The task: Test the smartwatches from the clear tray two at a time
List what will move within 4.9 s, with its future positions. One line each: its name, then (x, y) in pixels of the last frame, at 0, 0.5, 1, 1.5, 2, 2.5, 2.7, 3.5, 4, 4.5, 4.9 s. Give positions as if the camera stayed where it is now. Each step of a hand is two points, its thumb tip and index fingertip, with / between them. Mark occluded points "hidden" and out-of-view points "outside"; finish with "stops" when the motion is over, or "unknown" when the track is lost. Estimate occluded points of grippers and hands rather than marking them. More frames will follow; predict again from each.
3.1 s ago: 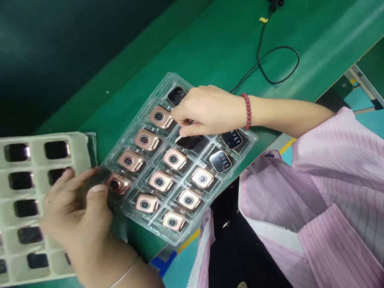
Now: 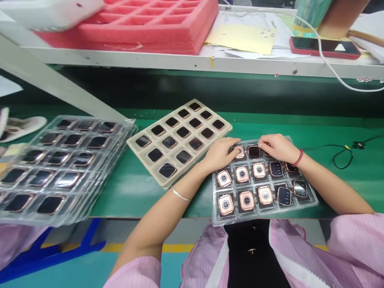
black charging cable: (339, 150) (333, 151) (331, 155) (330, 155) (327, 159) (332, 159) (332, 160) (336, 156) (338, 157) (339, 158) (326, 158)
left hand: (238, 149)/(241, 141) (237, 149)/(241, 141) (237, 148)/(241, 141) (237, 149)/(241, 141) (237, 149)/(241, 140) (241, 154)/(246, 147) (254, 169)/(259, 162) (258, 175)/(261, 172) (257, 173)/(259, 171) (244, 156)/(246, 155) (237, 156)/(241, 149)
right hand: (260, 144)/(262, 150) (262, 145)/(263, 149) (265, 165)/(269, 172) (264, 165)/(269, 170) (275, 191)/(278, 201) (270, 193)/(277, 198) (275, 178)/(275, 182) (270, 168)/(272, 174) (271, 167)/(272, 173) (268, 148)/(267, 153) (244, 151)/(245, 156)

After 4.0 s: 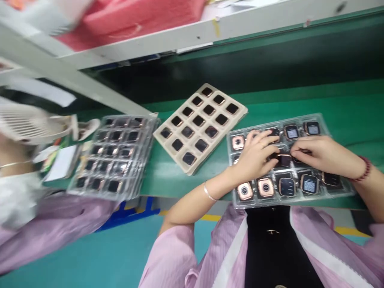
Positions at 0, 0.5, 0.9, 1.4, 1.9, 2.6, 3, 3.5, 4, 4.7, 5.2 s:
black charging cable: outside outside (375, 140) (347, 139) (324, 137) (374, 137) (366, 157) (375, 156) (369, 154) (351, 142) (348, 147)
rose-gold smartwatch: (259, 160) (259, 160) (259, 160) (259, 160) (259, 160) (258, 152) (259, 164) stops
rose-gold smartwatch: (266, 188) (266, 188) (266, 188) (266, 188) (266, 188) (266, 188) (266, 188) (268, 168) (272, 184) (265, 190) (265, 190)
left hand: (276, 160)/(278, 157) (261, 142)/(262, 140) (253, 142)/(257, 134) (251, 138)/(260, 129) (252, 141)/(255, 134) (258, 150)/(262, 140) (261, 158)/(260, 157) (265, 174)/(274, 153) (270, 189)/(277, 181) (235, 140)/(240, 120) (234, 140)/(240, 137)
right hand: (293, 152)/(294, 159) (289, 131)/(288, 137) (260, 135)/(262, 141) (267, 130)/(268, 134) (273, 153)/(277, 159) (272, 143)/(272, 147) (281, 181)/(286, 188) (281, 161)/(287, 169) (264, 142)/(265, 145) (248, 126)/(252, 132) (251, 136)/(255, 140)

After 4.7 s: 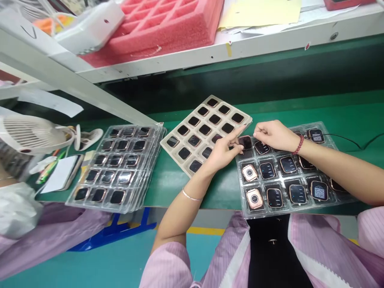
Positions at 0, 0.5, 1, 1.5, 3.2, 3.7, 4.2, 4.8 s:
clear plastic watch tray: (288, 168) (288, 168) (288, 168) (288, 168) (294, 169) (229, 140) (206, 136) (206, 133)
black charging cable: (360, 147) (358, 152) (363, 156) (367, 157) outside outside outside (369, 121)
rose-gold smartwatch: (245, 143) (244, 151) hidden hidden (174, 135) stops
rose-gold smartwatch: (250, 172) (250, 172) (252, 158) (255, 163) (183, 149) stops
left hand: (244, 147)/(248, 129) (242, 148)/(248, 145) (251, 164)/(255, 141) (250, 166)/(260, 157) (249, 190)/(247, 168) (196, 172)/(194, 155) (183, 163)/(180, 153) (184, 157)/(166, 145)
right hand: (256, 134)/(261, 140) (260, 144)/(263, 148) (261, 146)/(267, 153) (266, 142)/(267, 146) (353, 177)/(343, 163) (275, 113)/(266, 111) (240, 110)/(235, 109) (355, 93)/(346, 95)

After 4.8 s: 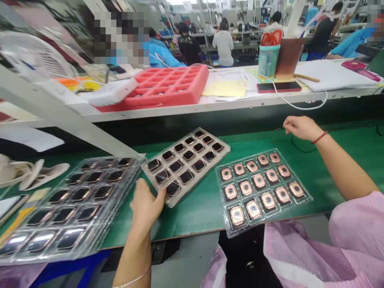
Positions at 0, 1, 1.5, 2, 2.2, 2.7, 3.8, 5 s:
left hand: (162, 185)/(146, 176) (258, 173)/(260, 160) (269, 160)/(274, 157) (275, 170)/(279, 157) (272, 171)/(278, 160) (276, 170)/(279, 172) (292, 194)/(299, 182) (259, 165)/(262, 159)
right hand: (287, 128)/(284, 129) (277, 155)/(278, 159) (283, 150)/(282, 152) (285, 166)/(287, 170) (283, 161)/(285, 165) (288, 162)/(289, 165) (284, 161)/(285, 164) (274, 165)/(278, 168)

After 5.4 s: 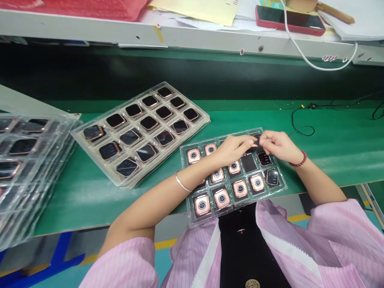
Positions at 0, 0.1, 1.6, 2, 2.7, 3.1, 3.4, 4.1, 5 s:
black charging cable: (294, 124) (295, 123) (298, 123) (290, 119) (289, 123) (284, 127) (285, 128) (282, 124) (285, 129)
rose-gold smartwatch: (254, 142) (254, 144) (250, 163) stops
rose-gold smartwatch: (234, 167) (234, 167) (234, 167) (234, 167) (234, 167) (234, 167) (234, 167) (239, 158) hidden
rose-gold smartwatch: (240, 189) (240, 189) (240, 189) (240, 189) (240, 189) (240, 189) (240, 189) (240, 189) (241, 169)
left hand: (253, 140)/(257, 140) (253, 143)/(258, 135) (262, 195)/(268, 181) (232, 153)/(230, 124) (229, 150)/(234, 139) (227, 146)/(232, 139) (226, 145)/(233, 140) (234, 168)/(246, 150) (237, 186)/(247, 152)
right hand: (258, 143)/(262, 149) (260, 140)/(263, 145) (250, 146)/(251, 149) (233, 138)/(237, 144) (248, 147)/(249, 149) (246, 160)/(243, 161) (247, 164)/(248, 166) (245, 153)/(247, 157) (250, 157)/(254, 165)

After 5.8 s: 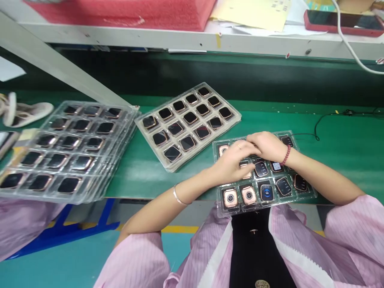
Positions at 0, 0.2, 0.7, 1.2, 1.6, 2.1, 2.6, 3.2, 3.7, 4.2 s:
black charging cable: (316, 130) (314, 127) (314, 124) (310, 132) (316, 127) (308, 140) (313, 135) (310, 131) (310, 131) (307, 130)
rose-gold smartwatch: (244, 170) (244, 170) (244, 170) (244, 170) (247, 151) (245, 169) hidden hidden (245, 170) (245, 170)
rose-gold smartwatch: (248, 195) (248, 195) (248, 195) (248, 195) (248, 195) (248, 195) (250, 161) (250, 200) (250, 197) (250, 197)
rose-gold smartwatch: (224, 150) (224, 150) (224, 150) (224, 150) (224, 150) (224, 150) (224, 150) (224, 150) (227, 142) (226, 149)
left hand: (254, 165)/(261, 157) (240, 149)/(241, 126) (240, 152)/(248, 136) (242, 149)/(248, 144) (245, 161)/(252, 142) (247, 174)/(248, 165) (250, 173)/(259, 149) (251, 212)/(256, 199) (225, 151)/(230, 126) (223, 154)/(229, 141)
right hand: (249, 146)/(252, 151) (248, 132)/(252, 139) (253, 132)/(254, 137) (252, 165)/(257, 171) (255, 148)/(258, 153) (260, 192)/(267, 196) (259, 156)/(264, 162) (238, 150)/(242, 152) (234, 132)/(239, 140) (237, 141)/(241, 145)

